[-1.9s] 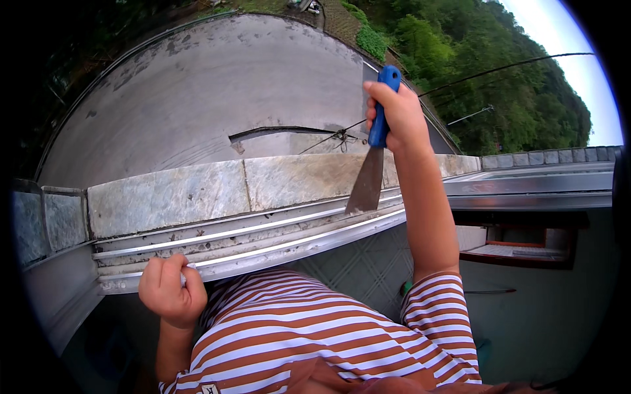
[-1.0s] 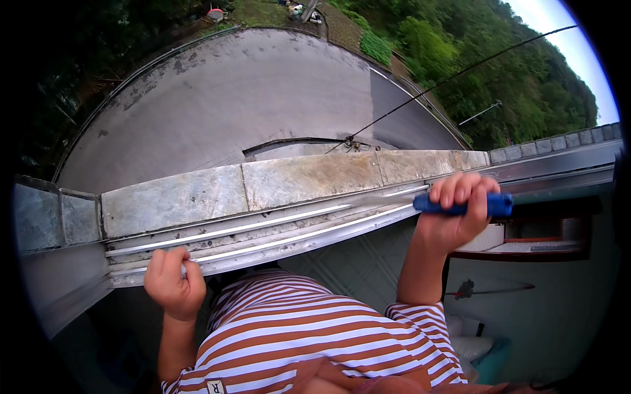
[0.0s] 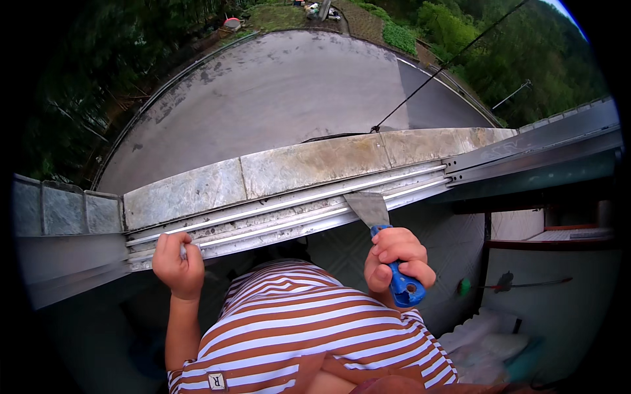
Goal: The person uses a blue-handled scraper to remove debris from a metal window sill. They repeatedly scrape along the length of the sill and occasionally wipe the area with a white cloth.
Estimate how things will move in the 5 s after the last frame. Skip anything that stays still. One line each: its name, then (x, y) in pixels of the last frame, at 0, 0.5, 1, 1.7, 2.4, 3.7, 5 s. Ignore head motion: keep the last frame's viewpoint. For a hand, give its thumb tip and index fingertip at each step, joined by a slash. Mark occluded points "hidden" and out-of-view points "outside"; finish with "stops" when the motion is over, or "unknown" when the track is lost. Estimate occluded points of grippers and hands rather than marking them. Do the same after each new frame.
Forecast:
blue-handled scraper: (383, 236) (359, 244) (354, 245) (344, 182) (324, 145) (385, 5) (388, 237)
right hand: (377, 273)/(403, 265) (342, 291)/(383, 280) (342, 300)/(378, 283) (341, 155)/(377, 146) (309, 94)/(323, 99) outside/(398, 3) (396, 280)/(415, 262)

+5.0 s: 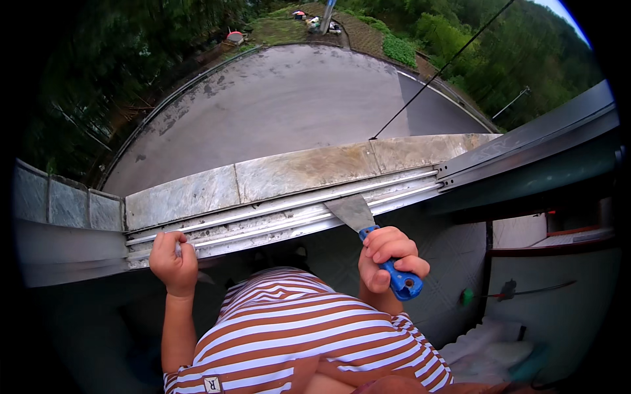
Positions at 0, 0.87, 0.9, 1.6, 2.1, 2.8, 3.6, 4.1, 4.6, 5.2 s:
blue-handled scraper: (372, 236) (362, 175) (359, 171) (348, 143) (374, 77) (323, 254) (298, 263) (291, 230) (285, 158) (291, 149)
white cloth: (178, 250) (180, 252) (180, 251) (158, 264) (152, 262) (150, 249) (149, 247) (151, 249) (155, 252) (160, 255)
left hand: (179, 243)/(182, 241) (181, 244)/(185, 242) (182, 244)/(185, 241) (156, 255)/(158, 253) (151, 252)/(152, 250) (151, 242)/(152, 240) (149, 240)/(151, 240) (151, 242)/(153, 242) (154, 246)/(155, 245) (158, 248)/(159, 246)
right hand: (381, 279)/(401, 262) (361, 142)/(386, 143) (359, 132)/(381, 135) (330, 98)/(342, 102) (424, 28)/(423, 41) (320, 276)/(353, 281) (293, 289)/(325, 286) (299, 220)/(334, 220) (271, 104)/(284, 107) (271, 105)/(285, 105)

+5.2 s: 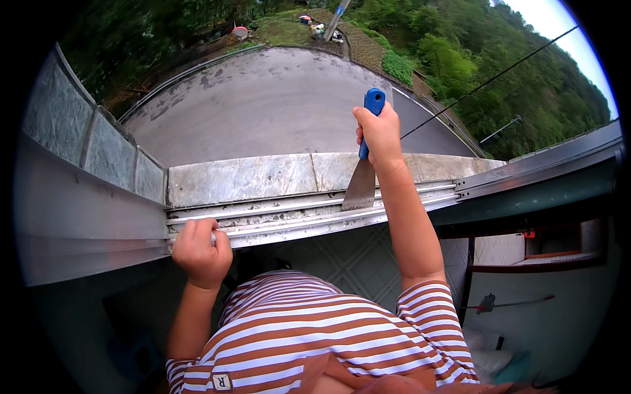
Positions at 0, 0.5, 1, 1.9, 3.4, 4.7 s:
blue-handled scraper: (365, 150) (373, 102) (430, 186) (374, 246) (338, 155) (396, 87)
right hand: (355, 109)/(365, 111) (372, 55)/(379, 62) (469, 175)/(476, 181) (370, 284)/(391, 270) (333, 107)/(344, 111) (416, 56)/(428, 69)

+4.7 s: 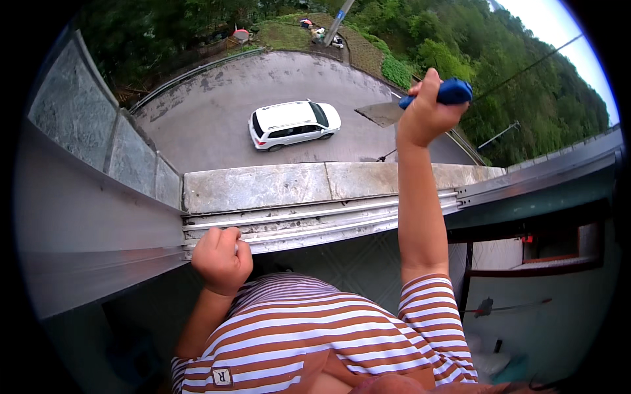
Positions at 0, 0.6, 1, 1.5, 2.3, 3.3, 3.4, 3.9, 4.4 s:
blue-handled scraper: (408, 102) (402, 226) (386, 225) (381, 177) (360, 154) (410, 141) (404, 152) (379, 160) (364, 162)
white cloth: hidden (230, 243) (230, 245) (231, 251) (235, 254) (236, 255) (236, 257) hidden hidden
left hand: (233, 239)/(237, 236) (228, 235)/(233, 234) (228, 237)/(232, 235) (228, 242)/(233, 237) (231, 245)/(236, 240) (234, 246)/(239, 242) (232, 248)/(239, 243) (234, 254)/(238, 246) (235, 253)/(238, 245)
right hand: (428, 74)/(438, 86) (424, 225)/(438, 227) (395, 232)/(415, 232) (384, 144)/(403, 146) (355, 113)/(365, 118) (432, 97)/(441, 109) (418, 108)/(429, 114) (382, 120)/(394, 124) (361, 122)/(374, 125)

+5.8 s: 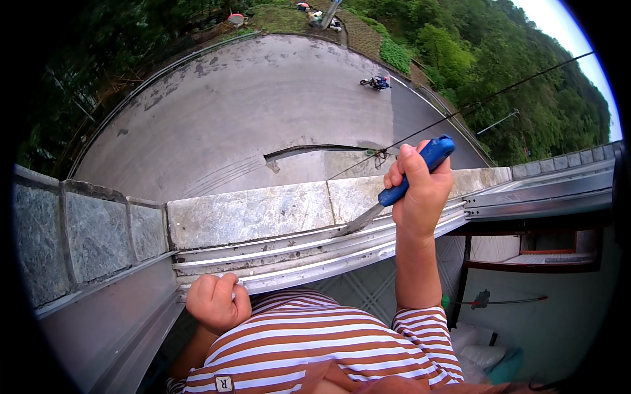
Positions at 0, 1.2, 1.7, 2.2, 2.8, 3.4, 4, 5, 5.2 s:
blue-handled scraper: (390, 194) (374, 274) (369, 281) (406, 289) (370, 280) (345, 217) (322, 184) (333, 298) (334, 297)
white cloth: hidden (230, 290) (227, 284) (226, 282) (232, 284) (238, 301) (238, 296) (237, 296) (231, 295)
left hand: (227, 283)/(233, 278) (226, 281)/(231, 277) (224, 275)/(229, 275) (224, 273)/(229, 273) (230, 276)/(233, 274) (234, 296)/(238, 297) (234, 291)/(239, 291) (233, 288)/(238, 290) (230, 284)/(236, 286)
right hand: (404, 146)/(416, 154) (385, 313)/(406, 301) (358, 296)/(381, 289) (383, 314)/(407, 311) (372, 295)/(381, 275) (335, 186)/(346, 180) (300, 138)/(313, 147) (322, 317)/(344, 315) (327, 314)/(349, 310)

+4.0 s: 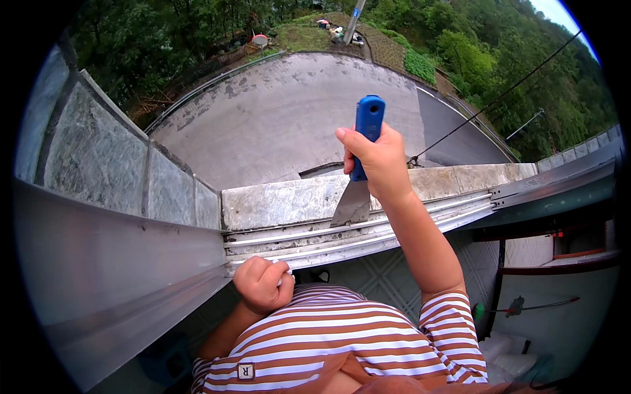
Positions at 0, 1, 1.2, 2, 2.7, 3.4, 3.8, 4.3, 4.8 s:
blue-handled scraper: (359, 168) (371, 269) (372, 265) (378, 195) (358, 235) (346, 275) (380, 258) (375, 210) (406, 213)
white cloth: (283, 275) (282, 274) (277, 273) (281, 275) (277, 296) (321, 313) (304, 306) (277, 303) (272, 290)
left hand: (279, 270)/(285, 268) (278, 267)/(283, 267) (276, 263)/(281, 264) (281, 272)/(283, 271) (271, 286)/(275, 284) (347, 322)/(363, 310) (303, 307)/(299, 299) (274, 284)/(275, 279) (268, 271)/(267, 264)
right hand: (339, 131)/(350, 139) (361, 288)/(380, 285) (366, 283)/(385, 278) (375, 162)/(385, 165) (322, 233)/(341, 227) (330, 300)/(346, 292) (355, 257)/(376, 250) (366, 188)/(377, 186) (415, 185)/(421, 185)

